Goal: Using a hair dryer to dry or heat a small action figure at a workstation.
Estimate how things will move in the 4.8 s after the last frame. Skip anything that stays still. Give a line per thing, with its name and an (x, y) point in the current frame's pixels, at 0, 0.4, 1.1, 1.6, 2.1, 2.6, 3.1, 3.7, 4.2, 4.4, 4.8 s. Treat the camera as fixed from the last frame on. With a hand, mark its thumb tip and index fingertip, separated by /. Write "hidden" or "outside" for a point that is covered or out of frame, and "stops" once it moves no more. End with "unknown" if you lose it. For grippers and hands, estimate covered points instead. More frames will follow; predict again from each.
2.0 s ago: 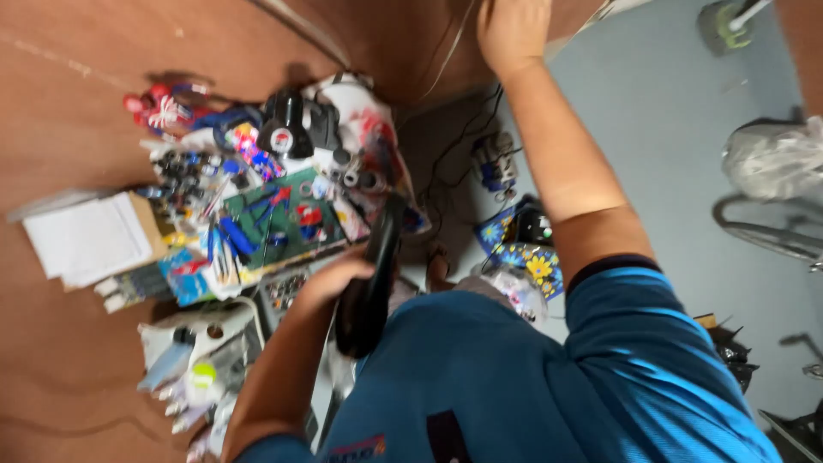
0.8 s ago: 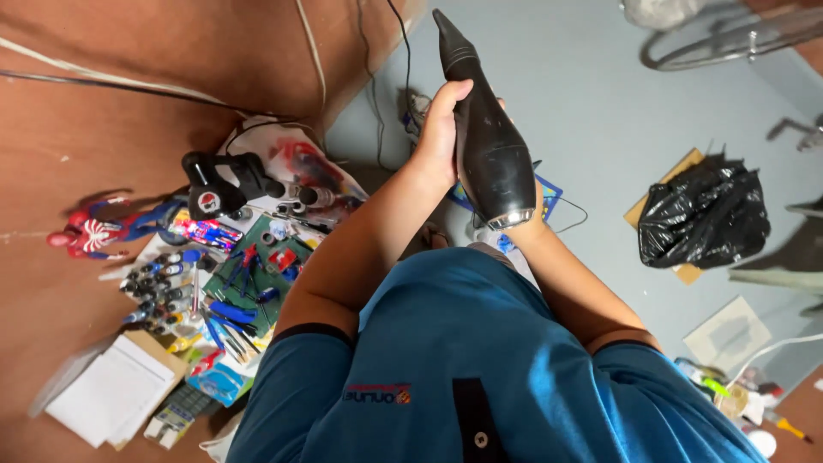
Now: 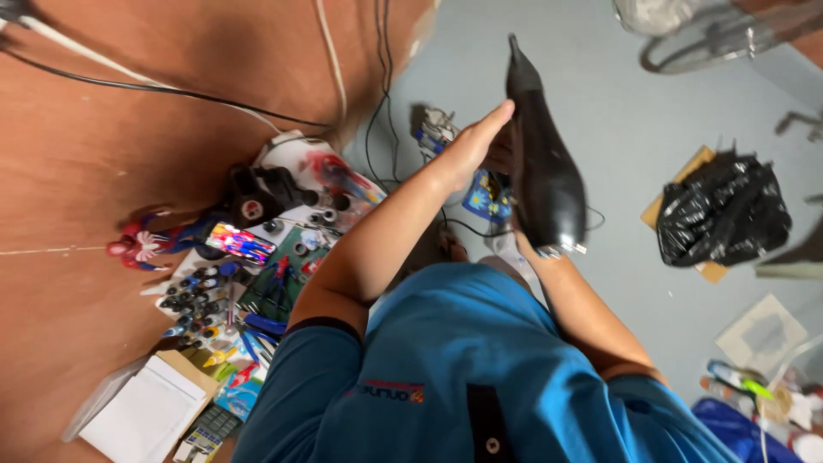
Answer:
black hair dryer: (543, 161) (580, 166) (549, 89) (553, 63) (571, 18) outside outside outside outside outside outside
left hand: (506, 98)/(519, 122) outside outside outside outside outside outside outside outside outside outside
right hand: (523, 211)/(531, 203) (538, 185)/(534, 197) (518, 137)/(517, 135) (522, 104)/(522, 111) (543, 83)/(544, 73) (562, 62)/(566, 46) (535, 64)/(546, 42) (468, 37)/(474, 36) outside outside (389, 11)/(401, 7)

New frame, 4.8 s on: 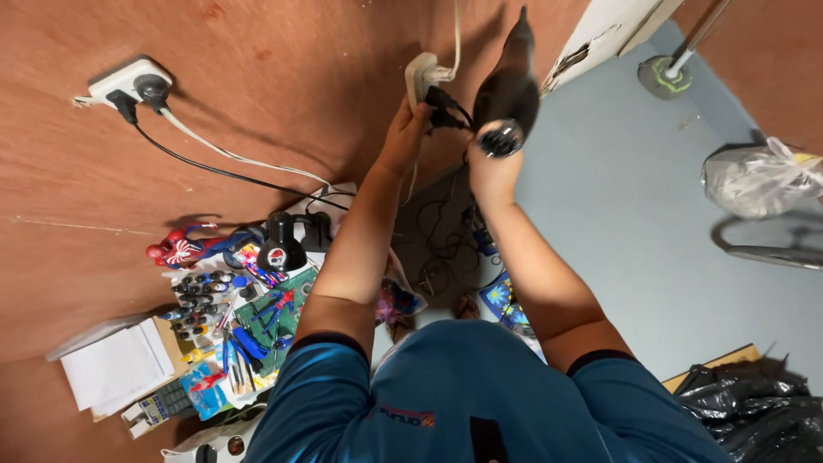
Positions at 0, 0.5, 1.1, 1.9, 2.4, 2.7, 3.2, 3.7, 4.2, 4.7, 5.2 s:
black hair dryer: (508, 93) (530, 117) (519, 82) (510, 86) (498, 100) (495, 99) (491, 97) (493, 92) (494, 96) (513, 90) (491, 85)
cream power strip: (420, 85) (400, 95) (417, 89) (424, 81) (396, 79) (405, 78) (407, 77) (405, 83) (411, 86) (405, 82) (414, 86)
black hair dryer plug: (444, 120) (457, 140) (470, 84) (450, 94) (428, 107) (420, 110) (416, 109) (417, 105) (425, 108) (430, 115) (414, 116)
black power plug: (438, 99) (410, 100) (418, 107) (414, 112) (407, 131) (396, 132) (392, 129) (384, 130) (402, 131) (393, 127) (395, 136)
left hand: (424, 104)/(429, 89) (396, 92)/(408, 83) (414, 97)/(421, 88) (417, 97)/(427, 87) (384, 80)/(406, 69) (396, 86)/(414, 72) (401, 88)/(415, 74) (433, 130)/(421, 84) (426, 121)/(419, 86) (413, 104)/(415, 77) (414, 121)/(421, 74)
right hand: (469, 137)/(480, 139) (474, 150)/(491, 150) (469, 111)/(481, 116) (460, 122)/(469, 131) (450, 136)/(461, 147) (446, 139)/(455, 155) (444, 136)/(452, 154) (446, 133)/(454, 141) (450, 132)/(450, 141) (470, 131)/(477, 145) (458, 128)/(466, 150)

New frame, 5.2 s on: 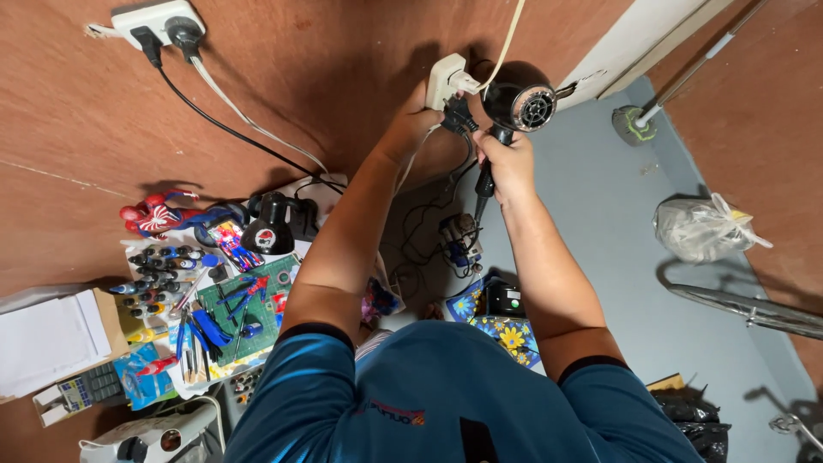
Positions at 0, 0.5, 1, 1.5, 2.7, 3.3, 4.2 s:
black hair dryer: (518, 96) (518, 87) (521, 86) (523, 91) (516, 88) (535, 99) (402, 284)
cream power strip: (444, 84) (444, 84) (445, 83) (445, 86) (433, 83) (420, 74) (447, 81)
black hair dryer plug: (460, 109) (457, 104) (460, 105) (459, 110) (454, 107) (441, 101) (470, 106)
left hand: (439, 117)/(451, 73) (457, 113)/(453, 81) (453, 104)/(453, 78) (458, 108)/(452, 95) (442, 101)/(435, 94) (429, 90)/(425, 81) (458, 98)/(453, 85)
right hand: (478, 133)/(483, 155) (473, 128)/(481, 148) (475, 127)/(483, 139) (475, 129)/(487, 140) (466, 119)/(475, 132) (483, 137)/(496, 135) (413, 297)/(412, 293)

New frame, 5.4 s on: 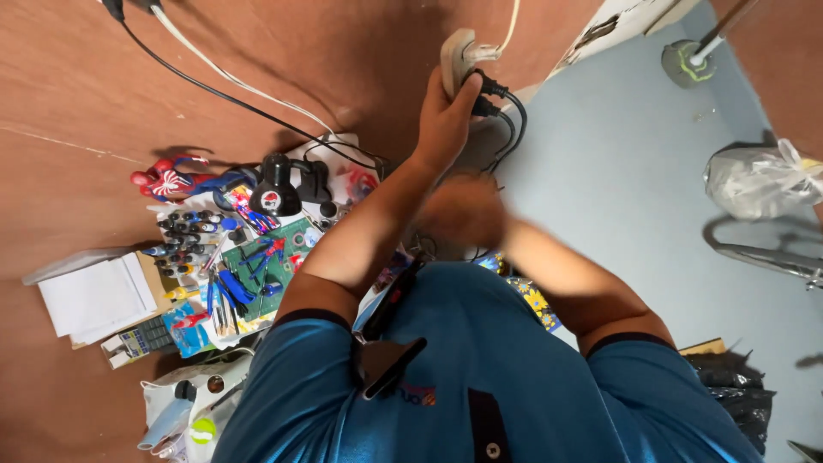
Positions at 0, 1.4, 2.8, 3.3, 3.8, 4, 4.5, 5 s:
black hair dryer: (379, 354) (397, 339) (423, 312) (441, 296) (553, 222) (545, 183) (485, 193) (469, 250)
black hair dryer plug: (490, 85) (473, 73) (473, 47) hidden hidden hidden hidden hidden
left hand: (475, 77)/(473, 70) (436, 71)/(455, 53) (438, 41)/(445, 12) unknown
right hand: (443, 215)/(439, 214) (472, 75)/(474, 78) (399, 313)/(376, 308) (411, 281)/(413, 277) (484, 237)/(487, 233) (513, 253)/(517, 242) (505, 253)/(522, 230) (472, 311)/(493, 293)

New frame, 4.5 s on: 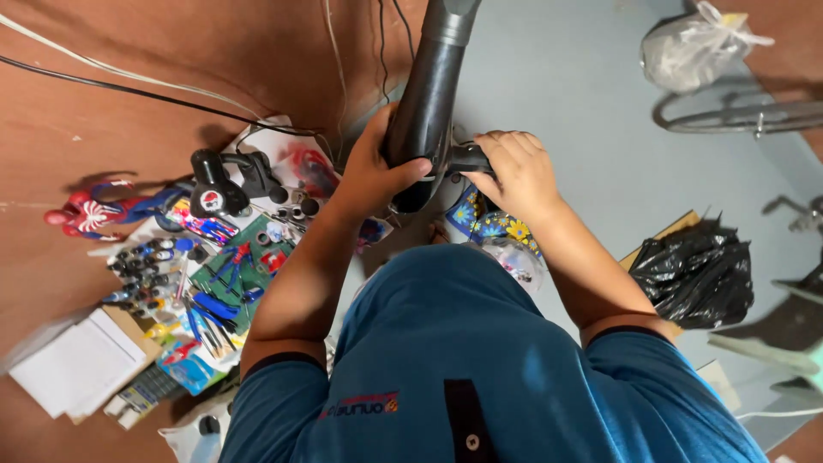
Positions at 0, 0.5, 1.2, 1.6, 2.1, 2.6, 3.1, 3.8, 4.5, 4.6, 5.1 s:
black hair dryer: (424, 109) (425, 172) (449, 211) (564, 190) (650, 178) (661, 193) (659, 186) (645, 179) (627, 225) (624, 224) (617, 227)
left hand: (439, 163)/(420, 104) (419, 232)/(413, 168) (414, 218)/(436, 190) (486, 163)/(525, 163) (622, 142)/(631, 116) (642, 138)/(653, 143) (636, 134)/(647, 143) (611, 119)/(628, 141) (508, 85)/(553, 92) (500, 70)/(546, 75) (524, 114)/(542, 115)
right hand: (465, 168)/(474, 139) (450, 235)/(464, 210) (464, 261)/(479, 242) (548, 263)/(506, 243) (627, 249)/(560, 239) (601, 244)/(580, 227) (600, 244)/(582, 227) (570, 244)/(559, 234) (557, 264)/(569, 256) (557, 273)/(564, 264) (555, 275)/(561, 266)

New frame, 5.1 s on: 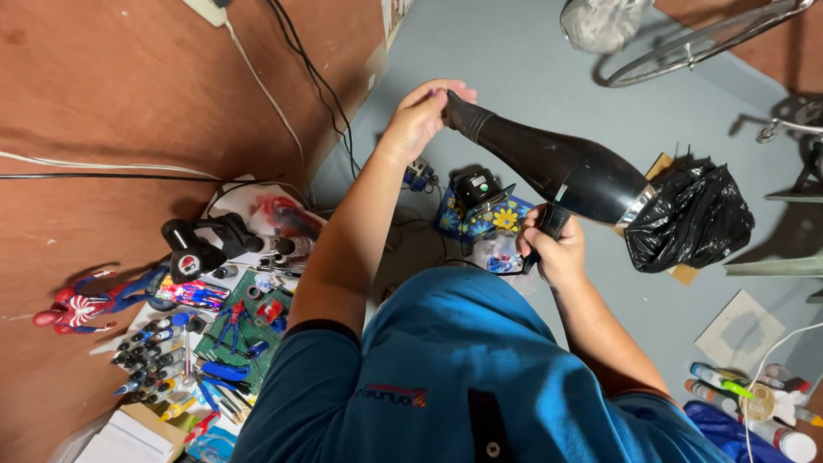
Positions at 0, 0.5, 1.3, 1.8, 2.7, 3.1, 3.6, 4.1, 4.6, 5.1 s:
black hair dryer: (566, 167) (559, 157) (607, 127) (594, 87) (553, 124) (553, 109) (517, 99) (486, 127) (479, 134) (503, 141)
small red and blue action figure: (234, 319) (234, 319) (234, 319) (234, 319) (234, 319) (234, 319) (231, 319) (241, 314) (241, 316) (200, 337)
left hand: (445, 91)/(462, 88) (447, 93)/(449, 99) (444, 217)/(436, 209) (430, 250)/(424, 247) (381, 121)/(420, 107) (387, 160)/(413, 155) (228, 325)/(230, 323) (234, 329)/(232, 326) (238, 328)/(236, 328) (196, 359)/(191, 349)
right hand: (527, 230)/(530, 220) (539, 221)/(531, 210) (571, 188)/(565, 179) (573, 157)/(564, 148) (566, 183)/(558, 182) (565, 168)/(564, 168) (556, 150)/(554, 151) (524, 179)/(520, 182) (502, 196)/(501, 197) (512, 203)/(510, 206)

